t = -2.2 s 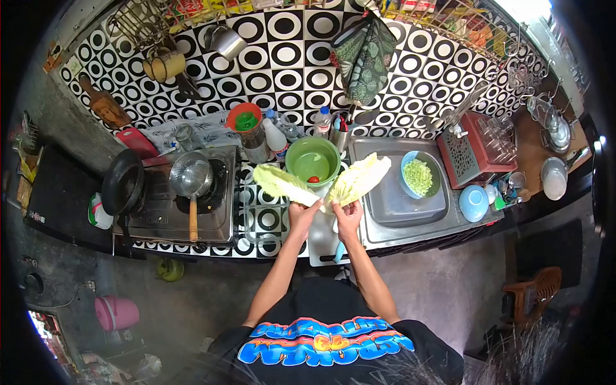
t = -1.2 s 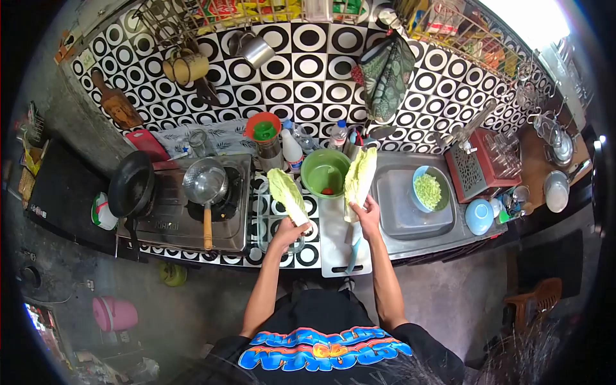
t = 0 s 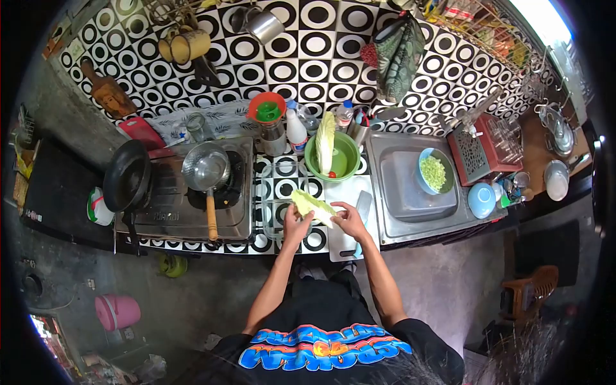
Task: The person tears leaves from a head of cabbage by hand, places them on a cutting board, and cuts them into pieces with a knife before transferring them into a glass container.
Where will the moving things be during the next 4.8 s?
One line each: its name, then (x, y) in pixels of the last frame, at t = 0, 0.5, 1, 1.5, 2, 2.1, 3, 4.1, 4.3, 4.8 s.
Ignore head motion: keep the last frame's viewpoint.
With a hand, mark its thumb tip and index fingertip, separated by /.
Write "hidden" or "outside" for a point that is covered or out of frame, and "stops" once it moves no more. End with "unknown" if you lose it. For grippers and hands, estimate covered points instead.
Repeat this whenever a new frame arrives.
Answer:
pale green cabbage leaf: (313, 206) (344, 212) (343, 207) (328, 208) stops
knife with light blue handle: (362, 216) (362, 216) (373, 215) (367, 208) (355, 214) (355, 214) (351, 208) (353, 214) (352, 227) (357, 215)
left hand: (313, 212)/(302, 201) (344, 226)/(345, 216) (344, 215)/(342, 211) (343, 220)/(344, 206) stops
right hand: (332, 220)/(330, 205) (362, 207)/(370, 193) (363, 232)/(368, 224) (360, 241)/(366, 223) (350, 238)/(352, 220) (350, 237)/(352, 220) (345, 230)/(349, 214) (346, 238)/(352, 220) (347, 254)/(352, 235) (350, 238)/(355, 220)

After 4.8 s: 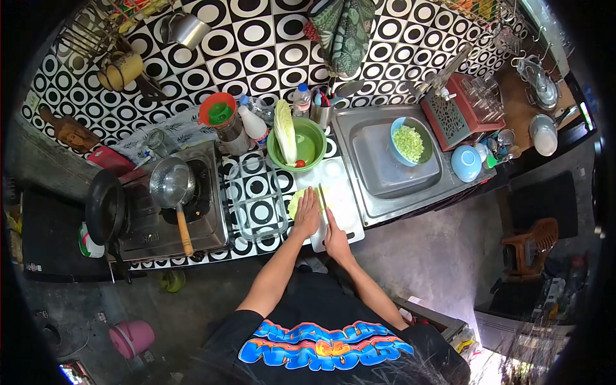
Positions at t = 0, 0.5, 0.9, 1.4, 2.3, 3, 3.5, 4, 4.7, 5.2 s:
pale green cabbage leaf: (298, 201) (298, 201) (298, 201) (298, 201) (298, 201) (317, 202) (320, 197) (304, 203) (256, 179) (258, 179)
knife with light blue handle: (323, 207) (318, 195) (315, 193) (321, 214) (321, 209) (349, 185) (344, 175) (338, 182) stops
left hand: (317, 209)/(314, 192) (319, 213)/(314, 192) (320, 212)/(315, 193) (317, 212)/(313, 192) (318, 210)/(314, 192) (312, 199)/(306, 182) (315, 196)/(306, 188) (292, 199)/(284, 191) (249, 200)/(240, 191) (285, 202)/(282, 194)
right hand: (328, 227)/(330, 208) (322, 210)/(324, 193) (318, 211)/(320, 193) (325, 235)/(327, 214) (328, 226)/(329, 206) (356, 201)/(355, 189) (352, 195)/(348, 182) (325, 200)/(322, 189) (265, 178)/(261, 165) (313, 200)/(316, 191)

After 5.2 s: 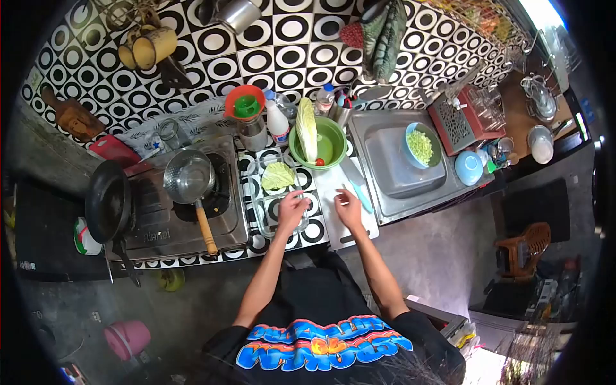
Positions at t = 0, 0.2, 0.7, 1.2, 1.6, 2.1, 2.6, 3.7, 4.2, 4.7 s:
white cabbage stem piece: (357, 197) (355, 197) (359, 199) (352, 198) (302, 204) (278, 215) (276, 212) (288, 209) (288, 205) (295, 202)
left hand: (308, 200)/(304, 191) (331, 201)/(328, 190) (346, 196)/(334, 185) (337, 194)/(331, 192) (295, 206)/(290, 201) (268, 214)/(261, 208) (273, 212)/(267, 200) (290, 208)/(285, 206) (289, 197)/(286, 193) (283, 190)/(281, 192)
right hand: (335, 198)/(338, 190) (354, 201)/(359, 191) (357, 195)/(356, 194) (343, 206)/(344, 191) (296, 204)/(291, 191) (293, 203)/(293, 201) (293, 211)/(294, 212) (287, 196)/(291, 203) (290, 206)/(292, 201) (299, 199)/(301, 197)

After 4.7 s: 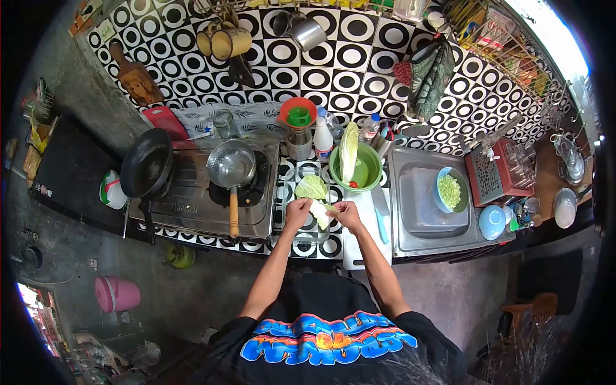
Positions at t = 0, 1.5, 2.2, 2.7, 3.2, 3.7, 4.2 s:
white cabbage stem piece: (321, 213) (315, 208) (315, 205) (318, 208) (318, 207) (320, 206) (309, 216)
left hand: (313, 201)/(311, 202) (303, 203)/(297, 193) (309, 205)/(305, 201) (306, 201)/(306, 203) (309, 208)/(308, 208) (302, 204)/(299, 205) (296, 210)/(298, 201)
right hand: (326, 213)/(328, 211) (323, 214)/(323, 211) (319, 213)/(328, 197) (319, 217)/(329, 200) (324, 213)/(331, 191) (327, 212)/(331, 194) (319, 227)/(313, 217)

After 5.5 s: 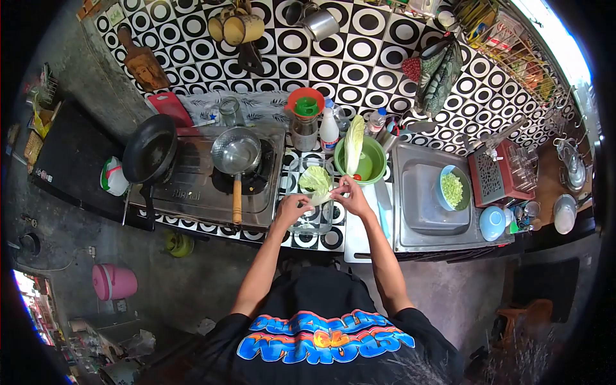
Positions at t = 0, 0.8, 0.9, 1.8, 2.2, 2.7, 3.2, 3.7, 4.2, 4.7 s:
white cabbage stem piece: (321, 195) (316, 200) (317, 200) (318, 202) (321, 208) (312, 210) (320, 201) (319, 203) (322, 200) (321, 209)
left hand: (312, 208)/(308, 203) (316, 198)/(311, 195) (315, 200)/(308, 196) (312, 195)/(310, 196) (300, 200)/(300, 196) (309, 211)/(304, 194) (313, 198)/(307, 197) (311, 200)/(307, 201) (318, 200)/(315, 203) (318, 198)/(315, 202)
right hand: (332, 196)/(340, 187) (326, 217)/(320, 214) (327, 218)/(321, 213) (322, 199)/(327, 194) (329, 206)/(330, 202) (318, 208)/(322, 207) (323, 200)/(327, 196) (328, 198)/(330, 199) (327, 200)/(329, 195) (324, 202)/(328, 197)

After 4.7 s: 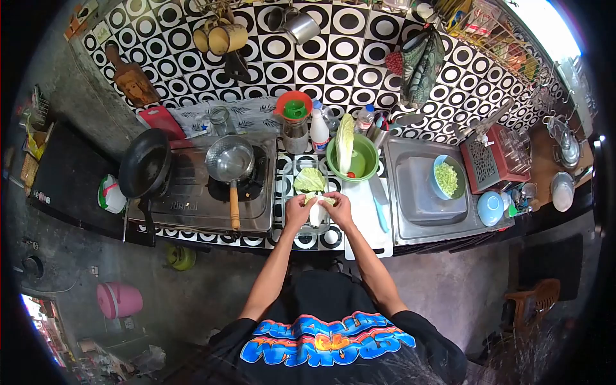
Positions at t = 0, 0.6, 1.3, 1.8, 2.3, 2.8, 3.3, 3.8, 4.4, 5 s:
white cabbage stem piece: (318, 209) (316, 207) (315, 204) (315, 201) (311, 197) (312, 199) (315, 205) (307, 209) (314, 199) (311, 199)
left hand: (314, 199)/(311, 203) (316, 197)/(311, 199) (313, 194)/(309, 192) (310, 194)/(305, 195) (304, 190)/(300, 193) (310, 191)/(304, 192) (304, 195)/(299, 190) (299, 202)/(299, 195) (301, 201)/(299, 194) (308, 197)/(303, 192)
right hand: (320, 202)/(323, 197) (318, 199)/(321, 198) (322, 190)/(320, 198) (319, 186)/(321, 193) (317, 197)/(318, 199) (317, 206)/(319, 206) (325, 206)/(325, 201) (320, 207)/(321, 207) (322, 196)/(324, 191) (325, 210)/(326, 203)

